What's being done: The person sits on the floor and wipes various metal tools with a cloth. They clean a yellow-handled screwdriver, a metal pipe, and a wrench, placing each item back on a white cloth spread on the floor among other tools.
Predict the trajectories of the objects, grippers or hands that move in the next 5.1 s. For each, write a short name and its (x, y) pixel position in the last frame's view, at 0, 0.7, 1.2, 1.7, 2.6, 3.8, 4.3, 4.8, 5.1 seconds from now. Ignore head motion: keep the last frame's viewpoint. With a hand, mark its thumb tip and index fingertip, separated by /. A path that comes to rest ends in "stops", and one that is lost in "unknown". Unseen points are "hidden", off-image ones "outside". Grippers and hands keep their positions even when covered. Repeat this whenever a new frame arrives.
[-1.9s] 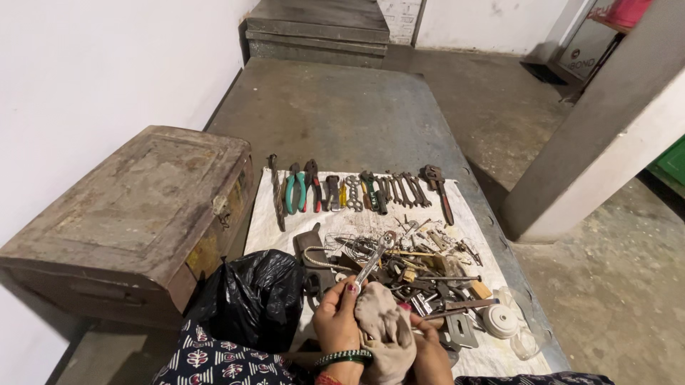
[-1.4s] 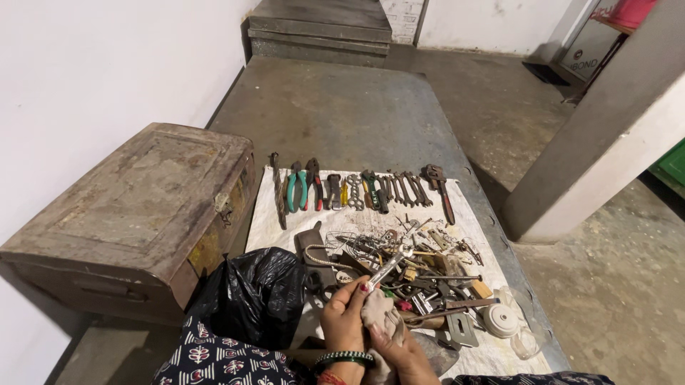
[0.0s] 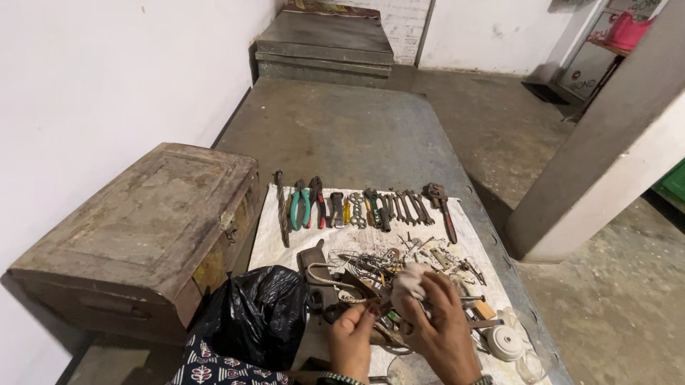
shiny silver open-ended wrench: (390, 302) (388, 303) (388, 299) (384, 307) (387, 302) hidden (381, 326) (386, 320) (390, 317)
beige wiping rag: (410, 287) (402, 286) (448, 286) (396, 292) (437, 311) (375, 316) (388, 301) (387, 304) (397, 287)
left hand: (372, 313)/(376, 307) (369, 309)/(373, 301) (356, 304)/(364, 298) (359, 310)/(366, 300) (357, 303)/(364, 296) (349, 299)/(379, 298) (363, 303)/(385, 306) (354, 306)/(385, 296) (377, 314)/(387, 295)
right hand: (407, 299)/(414, 279) (404, 310)/(404, 287) (440, 297)/(443, 280) (400, 313)/(397, 291) (445, 285)/(441, 287) (373, 344)/(378, 310) (391, 319)/(396, 299) (399, 315)/(397, 303) (406, 306)/(410, 285)

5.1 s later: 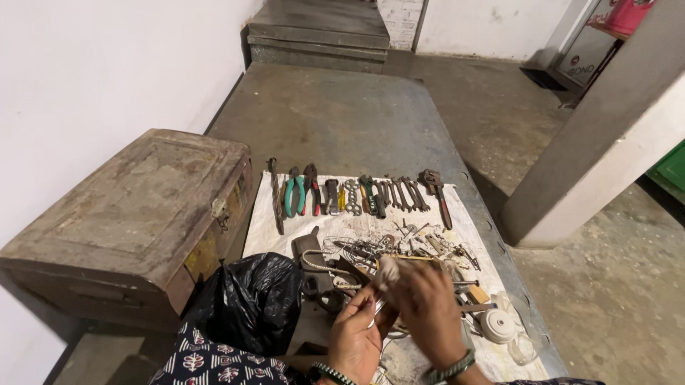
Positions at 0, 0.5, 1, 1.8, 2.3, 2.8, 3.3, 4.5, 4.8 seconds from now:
beige wiping rag: (390, 273) (371, 293) (378, 298) (428, 275) (406, 268) (381, 284) (368, 294) (397, 280) (410, 267)
left hand: (369, 299)/(379, 281) (341, 288)/(371, 291) (355, 296)/(373, 274) (362, 296)/(376, 297) (363, 298)/(375, 304) (362, 296)/(363, 306) (357, 292)/(356, 315) (374, 309)/(381, 302) (378, 305)/(381, 300)
right hand: (399, 292)/(403, 271) (367, 324)/(369, 300) (371, 327)/(378, 300) (431, 272)/(431, 261) (405, 288)/(410, 274) (385, 300)/(385, 277) (368, 318)/(366, 297) (398, 289)/(403, 286) (406, 286)/(409, 279)

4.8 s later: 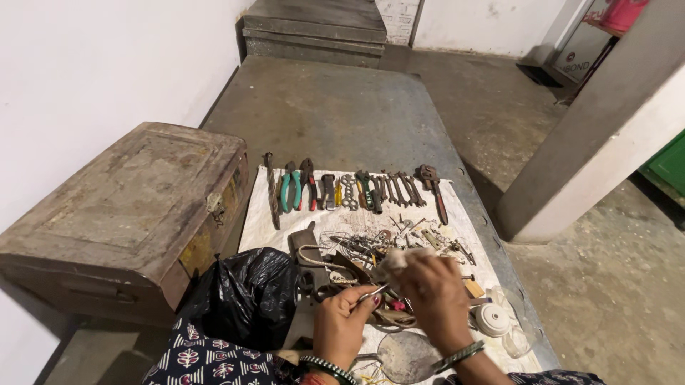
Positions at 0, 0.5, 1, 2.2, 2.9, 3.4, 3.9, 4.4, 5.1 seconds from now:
shiny silver open-ended wrench: (383, 289) (390, 286) (395, 277) (369, 281) (380, 285) (379, 281) (384, 281) (380, 278) (374, 275)
beige wiping rag: (405, 261) (421, 272) (423, 290) (390, 266) (387, 266) (391, 264) (393, 259) (379, 259) (397, 250)
left hand: (372, 299)/(375, 294) (373, 299)/(380, 291) (377, 293)/(380, 284) (348, 280)/(348, 280) (357, 283)/(359, 279) (356, 283)/(358, 277) (363, 293)/(367, 289) (361, 292)/(366, 282) (358, 287)/(362, 279)
right hand: (400, 280)/(403, 273) (422, 267)/(417, 258) (443, 251)/(417, 262) (378, 285)/(392, 280) (393, 274)/(395, 274) (392, 270)/(396, 262) (400, 268)/(403, 257) (369, 278)/(370, 270) (384, 270)/(387, 258)

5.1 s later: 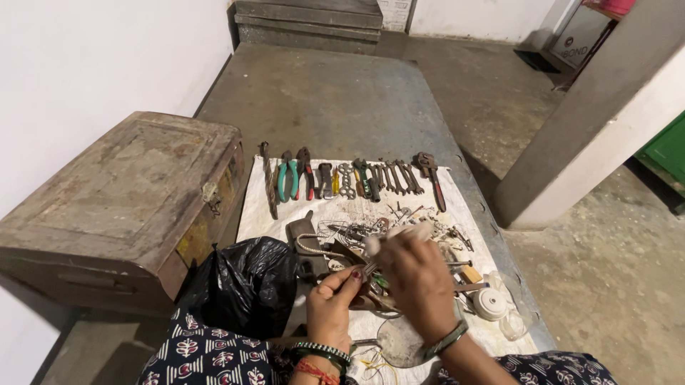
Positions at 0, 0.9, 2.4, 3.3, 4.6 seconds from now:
shiny silver open-ended wrench: (372, 264) (382, 254) (379, 271) (384, 274) hidden
beige wiping rag: (396, 238) (425, 231) (422, 262) (405, 239) (367, 295)
left hand: (357, 277)/(360, 269) (355, 276)/(359, 273) (348, 273)/(362, 281) (368, 289)/(375, 277) (363, 283)/(362, 274)
right hand: (383, 259)/(386, 247) (420, 251)/(423, 237) (428, 253)/(421, 238) (405, 255)/(406, 244) (360, 288)/(366, 267)

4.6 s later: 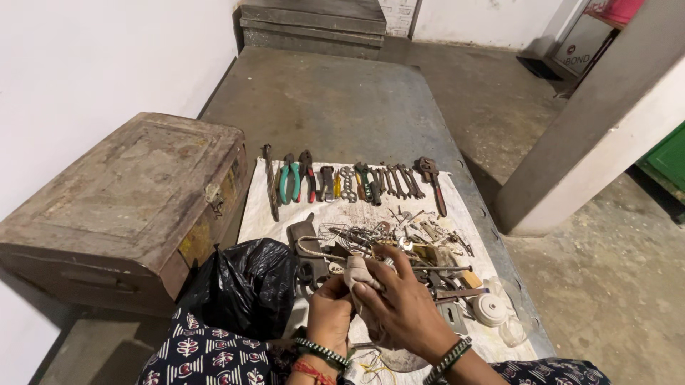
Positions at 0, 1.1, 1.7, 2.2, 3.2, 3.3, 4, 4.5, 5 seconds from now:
shiny silver open-ended wrench: hidden (390, 265) (389, 261) (376, 272) (387, 265) (386, 270) (395, 268) (395, 274) (385, 273)
beige wiping rag: (366, 294) (426, 229) (440, 227) (386, 250) (419, 226) (396, 241) (427, 260) (416, 243) (397, 243)
left hand: (363, 283)/(361, 275) (372, 286)/(371, 274) (367, 283)/(366, 273) (363, 286)/(361, 275) (362, 280)/(360, 271) (366, 282)/(365, 272) (370, 283)/(373, 282) (367, 286)/(375, 290) (369, 286)/(376, 282)
right hand: (360, 287)/(366, 267) (405, 245)/(405, 233) (431, 228)/(438, 218) (379, 263)/(380, 265) (416, 236)/(420, 230) (398, 250)/(402, 240) (441, 221)/(427, 222) (405, 254)/(417, 244) (391, 257)/(396, 248)

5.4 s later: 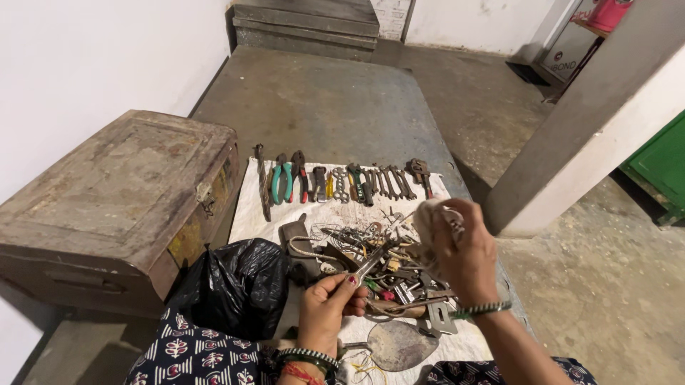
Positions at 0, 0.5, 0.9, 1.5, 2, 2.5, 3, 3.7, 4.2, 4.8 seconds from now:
shiny silver open-ended wrench: (371, 261) (375, 261) (378, 262) (380, 275) (373, 272) (366, 269) (359, 261) (369, 265) (395, 233) (407, 193)
beige wiping rag: (433, 227) (385, 248) (420, 227) (398, 246) (373, 257) (396, 242) (390, 272) hidden hidden hidden
left hand: (352, 279)/(360, 278) (360, 283)/(361, 294) (356, 281)/(363, 279) (361, 287)/(368, 283) (355, 282)/(362, 290) (351, 280)/(359, 280) (340, 273)/(348, 275) (351, 281)/(353, 276) (384, 250)/(385, 244) (393, 220)/(395, 216)
right hand: (432, 219)/(439, 208) (364, 263)/(370, 256) (415, 229)/(418, 221) (395, 248)/(402, 240) (358, 275)/(364, 261) (392, 248)/(395, 242) (396, 275)/(399, 270) (390, 297)/(388, 300) (395, 247)/(388, 250) (406, 208)/(407, 213)

